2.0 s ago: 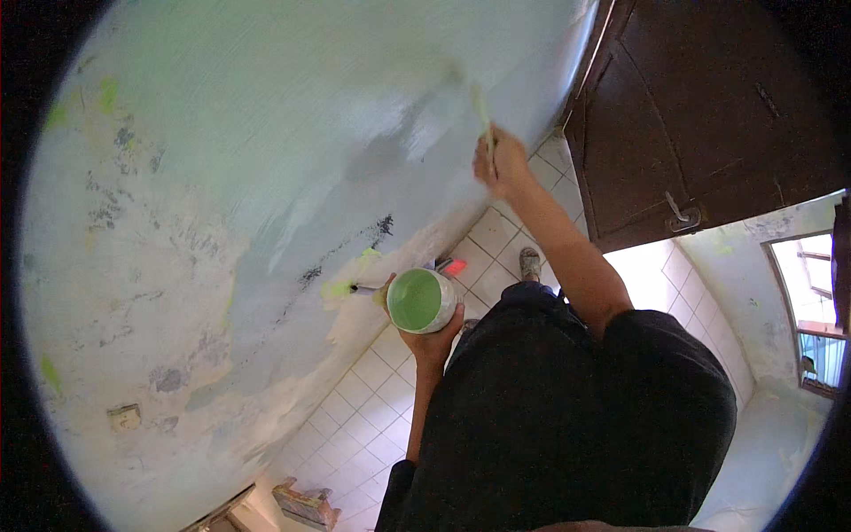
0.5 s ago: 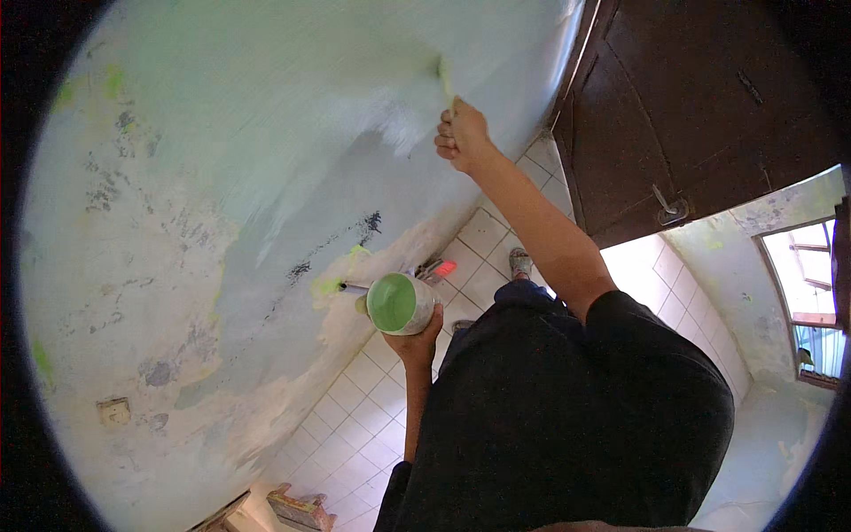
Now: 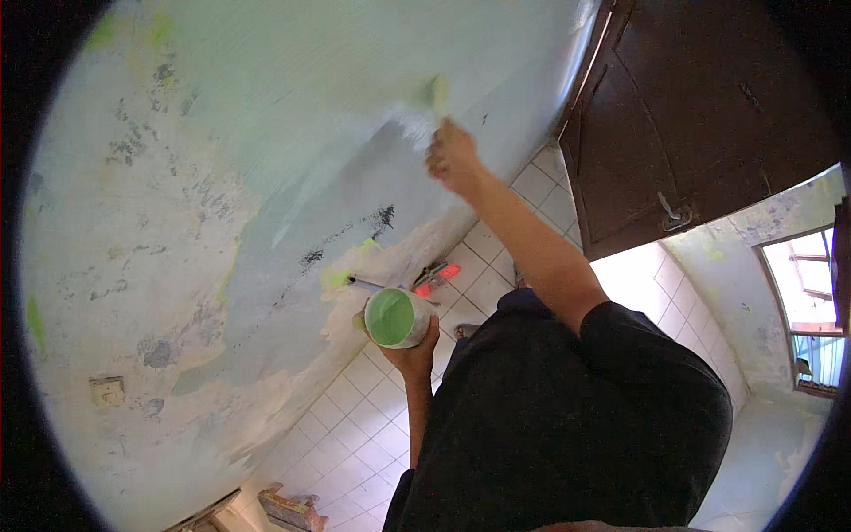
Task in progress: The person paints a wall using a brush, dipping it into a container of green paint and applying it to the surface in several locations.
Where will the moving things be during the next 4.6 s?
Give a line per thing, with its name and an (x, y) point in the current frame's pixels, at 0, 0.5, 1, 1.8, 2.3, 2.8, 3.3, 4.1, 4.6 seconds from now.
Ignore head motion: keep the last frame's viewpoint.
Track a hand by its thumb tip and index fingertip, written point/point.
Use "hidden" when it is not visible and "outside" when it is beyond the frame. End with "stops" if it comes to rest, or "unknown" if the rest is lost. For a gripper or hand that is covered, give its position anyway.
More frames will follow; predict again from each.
paint brush: (440, 105) (444, 89) (411, 160) (399, 183) (439, 147) (413, 238) (469, 352) (460, 348) (454, 345)
white container of green paint: (395, 318) (410, 320) (417, 332) (436, 348) (443, 355) (433, 351) (445, 332) (452, 345) (455, 327)
scraper with a round handle: (359, 321) (374, 326) (382, 345) (399, 366) (408, 374) (405, 351) (403, 326) (412, 324) (410, 319)
left hand: (431, 317)/(393, 307) (447, 317)/(390, 306) (460, 317)/(416, 316) (472, 327)/(425, 335) (478, 334)/(433, 343) (465, 347)/(412, 346) (471, 342)/(429, 316) (481, 344)/(435, 315) (484, 335)/(435, 308)
right hand: (444, 119)/(438, 136) (451, 99)/(439, 118) (420, 165)/(415, 190) (404, 189)/(401, 210) (452, 161)/(453, 185) (435, 226)/(448, 241) (514, 330)/(509, 314) (475, 355)/(473, 352) (482, 333)/(482, 324)

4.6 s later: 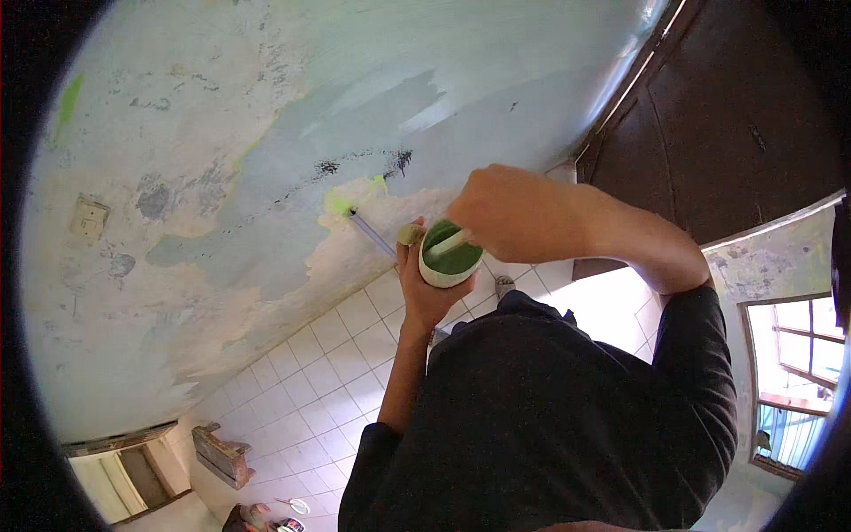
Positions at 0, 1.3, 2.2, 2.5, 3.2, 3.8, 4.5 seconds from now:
paint brush: (453, 242) (453, 233) (453, 223) (451, 226) (434, 218) (423, 220) (450, 146)
white container of green paint: (449, 255) (451, 249) (446, 236) (447, 236) (433, 240) (395, 260) (373, 232)
scraper with a round handle: (408, 235) (411, 228) (401, 218) (402, 219) (390, 221) (358, 234) (337, 221)
left hand: (473, 273)/(436, 230) (478, 271)/(439, 222) (471, 259)/(429, 213) (468, 260)/(427, 213) (455, 263)/(415, 216) (419, 280)/(386, 232) (402, 252)/(355, 215)
right hand: (483, 236)/(485, 228) (494, 233)/(492, 226) (515, 260)/(477, 231) (511, 261)/(483, 234) (487, 220)/(479, 199) (473, 208)/(459, 201) (464, 169)/(459, 161)

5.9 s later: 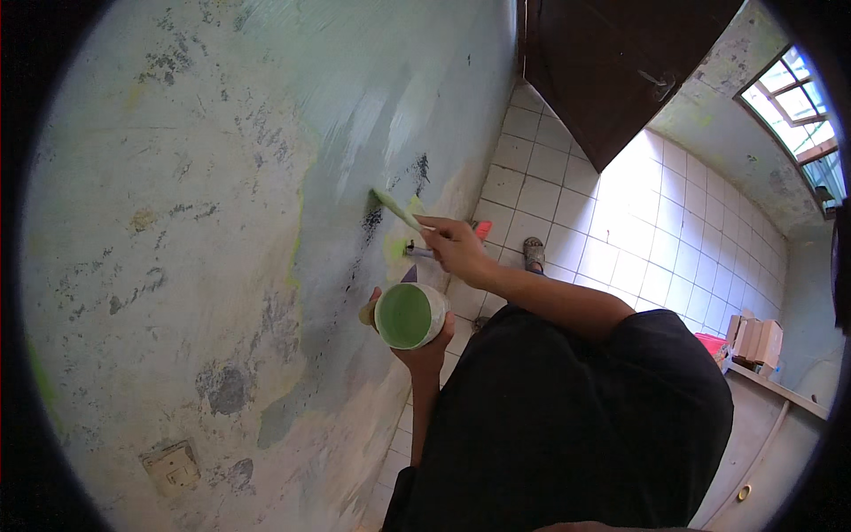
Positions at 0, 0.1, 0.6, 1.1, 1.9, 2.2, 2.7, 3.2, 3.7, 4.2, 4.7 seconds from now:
paint brush: (403, 214) (420, 179) (401, 236) (386, 286) (377, 287) (411, 147) (385, 255) (453, 59) (372, 175) (388, 137) (443, 44)
white container of green paint: (410, 317) (410, 320) (403, 337) (403, 351) (407, 365) (409, 366) (417, 348) (431, 346) (430, 338) (432, 328) (435, 322)
scraper with a round handle: (367, 314) (366, 319) (362, 336) (360, 349) (368, 367) (372, 371) (378, 351) (388, 348) (388, 338) (390, 326) (392, 322)
left hand: (448, 318)/(402, 294) (447, 322)/(399, 300) (442, 335)/(385, 316) (443, 345)/(383, 327) (444, 358)/(392, 346) (445, 363)/(395, 350) (453, 346)/(404, 330) (466, 343)/(407, 329) (467, 339)/(409, 318) (469, 330)/(403, 309) (469, 326)/(417, 304)
right hand: (426, 226)/(418, 233) (439, 203)/(437, 215) (427, 250)/(418, 245) (416, 283)/(406, 272) (407, 288)/(399, 287) (434, 150)/(430, 150) (413, 243)/(412, 246) (466, 74)/(460, 71) (405, 174)/(401, 173) (411, 160)/(409, 161) (454, 54)/(449, 58)

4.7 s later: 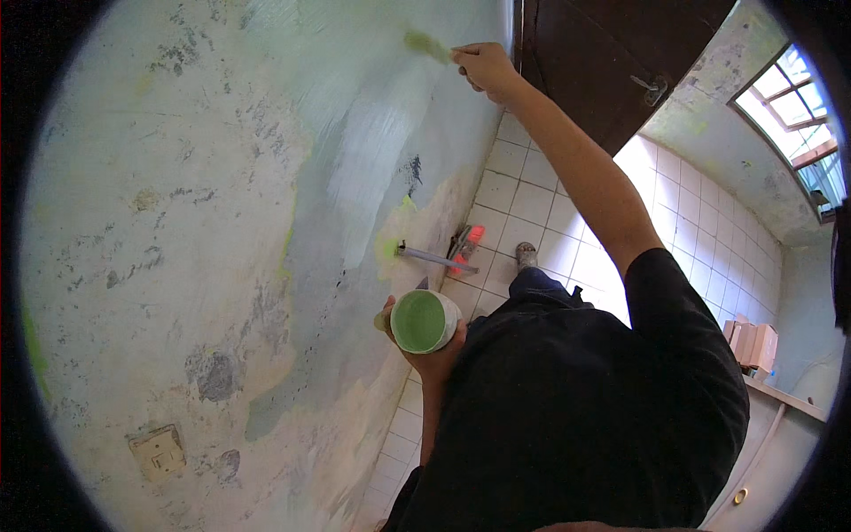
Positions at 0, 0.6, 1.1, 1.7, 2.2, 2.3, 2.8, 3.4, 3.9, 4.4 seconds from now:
paint brush: (435, 49) (354, 165) (332, 239) (325, 192) (402, 62) (354, 120) (407, 67) (372, 207) (354, 300) (349, 281)
white container of green paint: (424, 321) (417, 332) (421, 336) (422, 327) (423, 322) (426, 320) (422, 329) (420, 366) (412, 394) (426, 394)
scraper with a round handle: (382, 321) (378, 331) (381, 335) (382, 326) (384, 322) (386, 319) (383, 329) (384, 370) (380, 408) (396, 416)
left hand: (458, 325)/(407, 303) (452, 336)/(388, 316) (454, 339)/(395, 320) (457, 333)/(398, 311) (460, 328)/(401, 305) (462, 326)/(405, 303) (458, 334)/(407, 311) (453, 364)/(396, 355) (440, 376)/(396, 383) (448, 373)/(412, 386)
right hand: (445, 59)/(440, 63) (383, 165)/(381, 164) (365, 233)/(360, 222) (352, 221)/(352, 222) (412, 79)/(406, 75) (389, 145)/(379, 145) (413, 87)/(412, 84) (401, 214)/(397, 204) (388, 293)/(380, 284) (381, 289)/(376, 280)

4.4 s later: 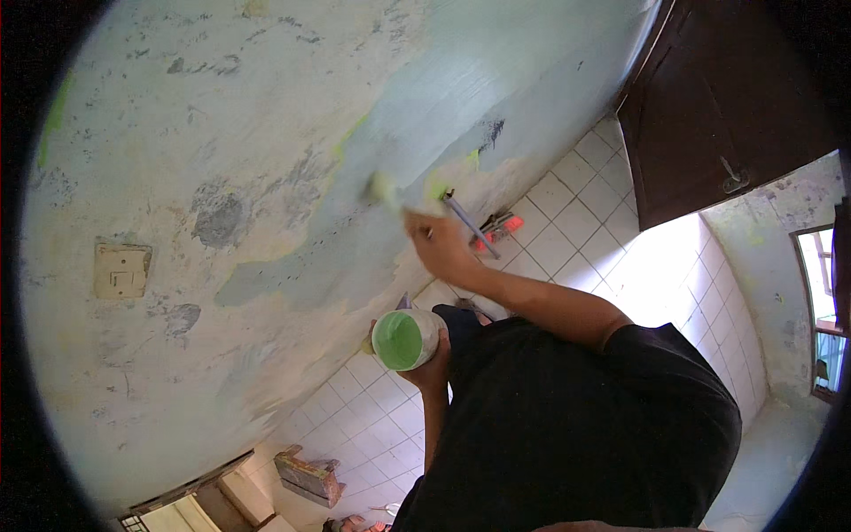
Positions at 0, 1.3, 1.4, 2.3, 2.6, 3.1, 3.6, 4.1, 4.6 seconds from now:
paint brush: (390, 197) (523, 107) (467, 143) (430, 185) (478, 137) (408, 220) (563, 92) (451, 216) (469, 339)
white container of green paint: (406, 339) (435, 324) (430, 328) (442, 320) (445, 320) (421, 333) (399, 358) (431, 335) (463, 326)
scraper with a round handle: (367, 346) (394, 324) (388, 329) (403, 319) (406, 318) (382, 335) (364, 364) (388, 335) (418, 314)
left hand: (436, 330)/(396, 325) (471, 323)/(415, 304) (467, 325)/(410, 307) (477, 320)/(433, 300) (480, 318)/(436, 297) (460, 333)/(413, 317) (438, 354)/(391, 342) (465, 340)/(421, 317) (479, 342)/(438, 311)
right hand: (416, 218)/(414, 209) (526, 130)/(525, 128) (474, 173)/(471, 169) (453, 203)/(452, 203) (503, 153)/(499, 146) (438, 220)/(437, 223) (561, 103)/(556, 100) (478, 219)/(476, 228) (518, 325)/(526, 307)

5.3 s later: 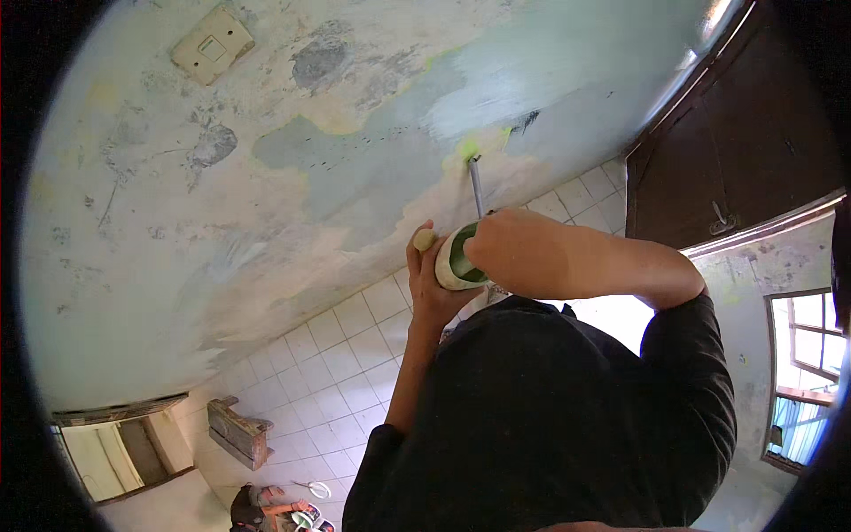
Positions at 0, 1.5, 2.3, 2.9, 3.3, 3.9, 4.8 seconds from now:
paint brush: (465, 265) (451, 247) (458, 225) (449, 225) (452, 237) (460, 247) (607, 90)
white container of green paint: (457, 261) (452, 259) (456, 234) (440, 228) (449, 240) (455, 250) (583, 136)
scraper with a round handle: (424, 239) (420, 231) (413, 210) (402, 208) (414, 212) (422, 219) (552, 102)
left hand: (486, 281)/(447, 232) (482, 278)/(448, 229) (482, 261)/(442, 208) (470, 258)/(432, 207) (476, 265)/(434, 210) (480, 277)/(441, 218) (607, 161)/(569, 112)
right hand: (501, 267)/(506, 261) (457, 255)/(464, 243) (495, 254)/(482, 237) (481, 253)/(461, 238) (468, 250)/(470, 239) (461, 265)/(467, 242) (624, 52)/(623, 62)

